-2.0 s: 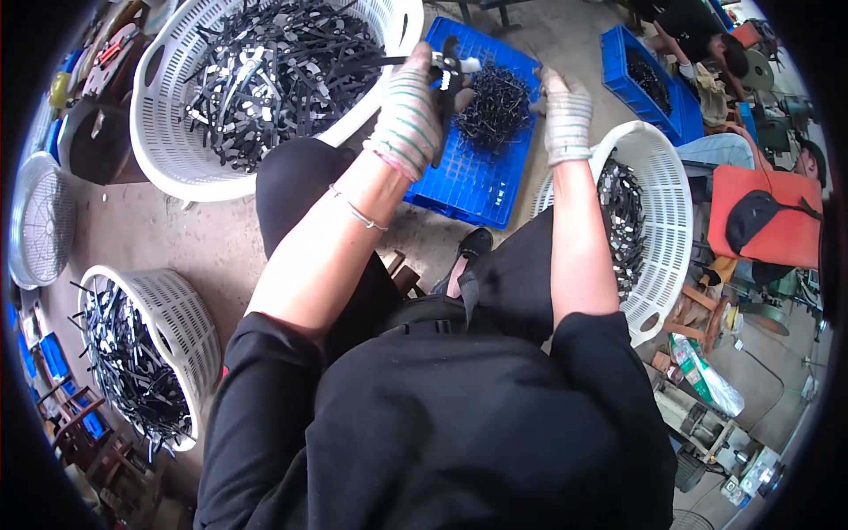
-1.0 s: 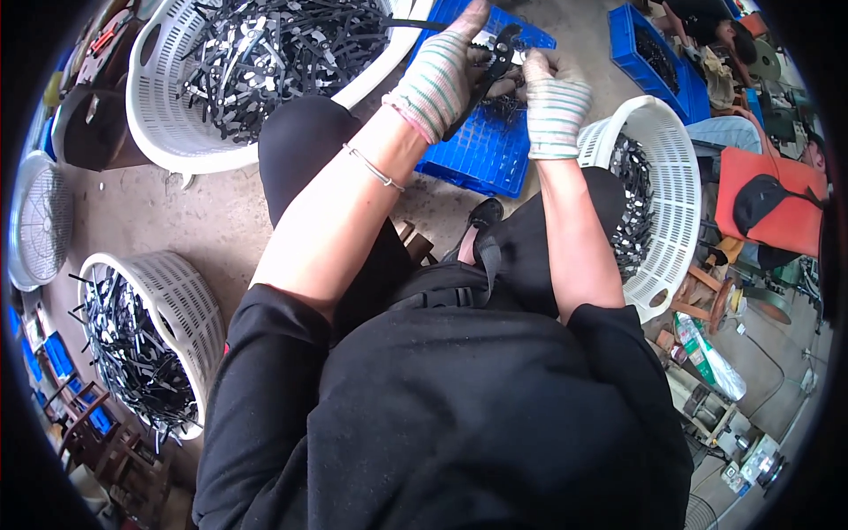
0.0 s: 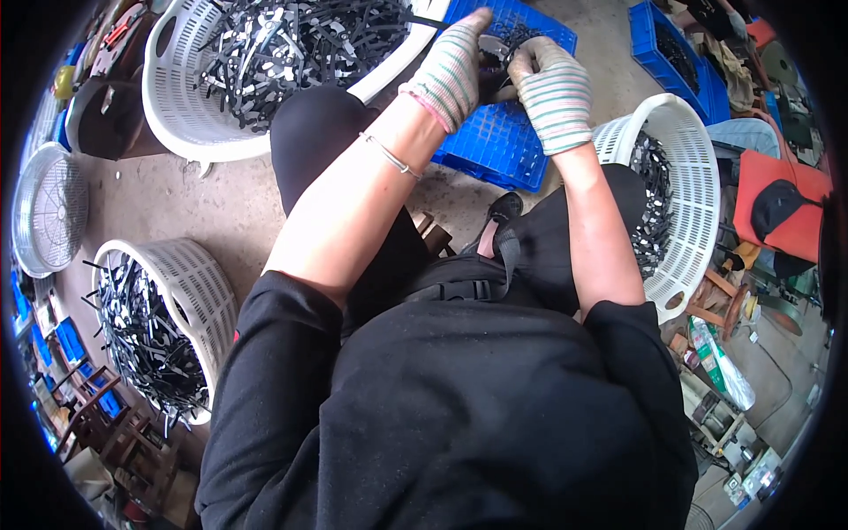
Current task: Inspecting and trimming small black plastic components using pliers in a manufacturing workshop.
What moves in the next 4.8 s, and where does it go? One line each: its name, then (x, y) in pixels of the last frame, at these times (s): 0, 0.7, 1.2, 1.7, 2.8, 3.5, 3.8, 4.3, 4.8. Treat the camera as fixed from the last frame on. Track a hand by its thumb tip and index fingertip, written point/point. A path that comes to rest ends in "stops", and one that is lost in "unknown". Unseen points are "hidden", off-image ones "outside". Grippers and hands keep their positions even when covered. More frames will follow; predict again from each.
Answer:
black pruning shears with silver blade: (492, 53) (488, 61) (488, 74) outside hidden hidden hidden hidden hidden
black pruning shears with silver blade: hidden hidden hidden hidden hidden (657, 208) (657, 149) (551, 29) (590, 44)
left hand: (485, 15)/(498, 35) (477, 25)/(485, 32) (489, 40)/(496, 50) outside (470, 24)/(481, 37) (475, 42)/(479, 50) (598, 105)/(605, 70) (527, 44)/(532, 53) (544, 65)/(541, 78)
right hand: (515, 56)/(523, 56) (513, 58)/(502, 39) (511, 77)/(492, 55) (667, 93)/(664, 76) (596, 224)/(597, 221) (653, 218)/(650, 220) (666, 166)/(662, 153) (556, 76)/(546, 60) (607, 109)/(578, 97)

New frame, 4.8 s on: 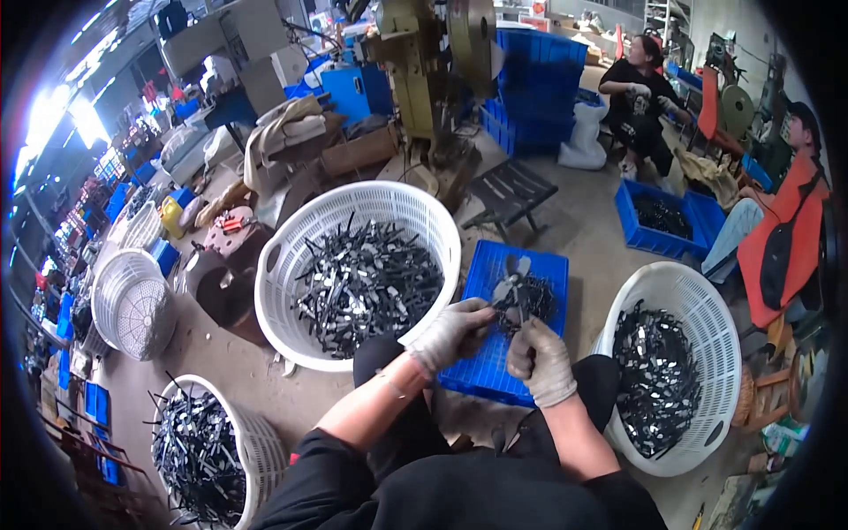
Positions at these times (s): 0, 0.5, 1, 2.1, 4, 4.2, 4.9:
black pruning shears with silver blade: (513, 288) (503, 307) (460, 266) (451, 270) (464, 274) (480, 276) (490, 283)
small black wire spring: hidden hidden hidden hidden (524, 240) (508, 270) (499, 269)
left hand: (489, 312)/(492, 320) (499, 338)/(498, 296) (451, 256)/(461, 259) (441, 262)/(455, 264) (443, 263)/(460, 264) (459, 267)/(472, 271) (454, 268)/(478, 272)
right hand: (529, 324)/(512, 324) (514, 333)/(510, 350) (587, 289)/(582, 290) (557, 286)/(558, 283) (519, 245)/(518, 249) (508, 266)/(506, 265) (502, 280)/(501, 278)

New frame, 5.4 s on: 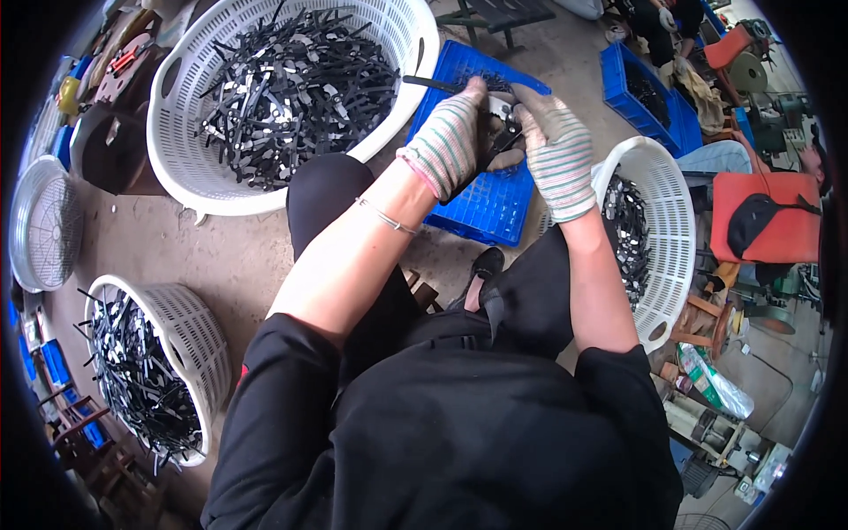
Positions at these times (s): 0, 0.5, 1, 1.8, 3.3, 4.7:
black pruning shears with silver blade: (498, 117) (486, 125) (458, 84) hidden hidden hidden
black pruning shears with silver blade: hidden hidden hidden hidden (510, 81) (420, 33)
left hand: (472, 77)/(507, 98) (487, 87)/(507, 106) (422, 52)/(451, 55) (449, 93)/(451, 103) (509, 105)/(510, 108) (396, 29)/(405, 29)
right hand: (523, 110)/(518, 91) (509, 133)/(499, 113) (589, 119)/(593, 97) (578, 211)/(579, 214) (527, 132)/(513, 128) (537, 96)/(546, 99)

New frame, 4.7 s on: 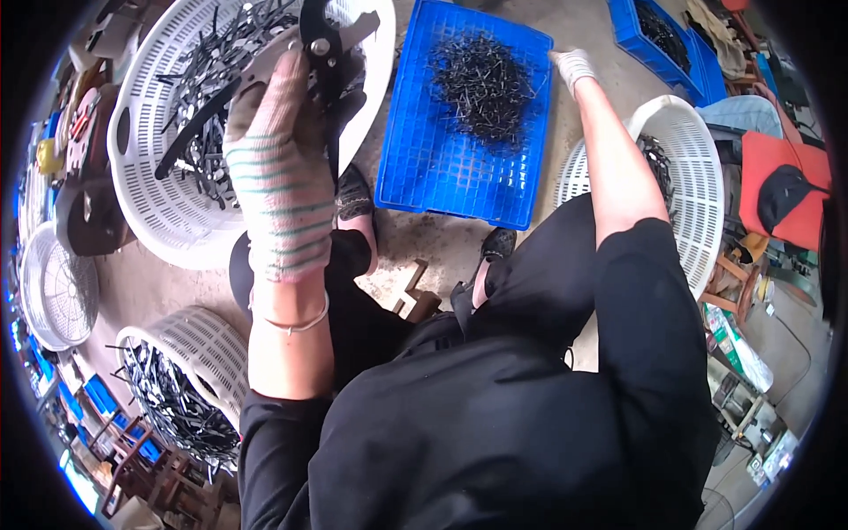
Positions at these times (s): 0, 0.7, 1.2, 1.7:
black pruning shears with silver blade: (318, 50) (377, 79) (401, 71) (467, 90)
left hand: (275, 65)/(299, 50) (349, 69)/(352, 56) (376, 65)/(389, 51) (425, 71)/(452, 52)
right hand: (536, 50)/(547, 51) (551, 71)/(559, 89) (555, 26)/(558, 25) (494, 104)/(480, 119)

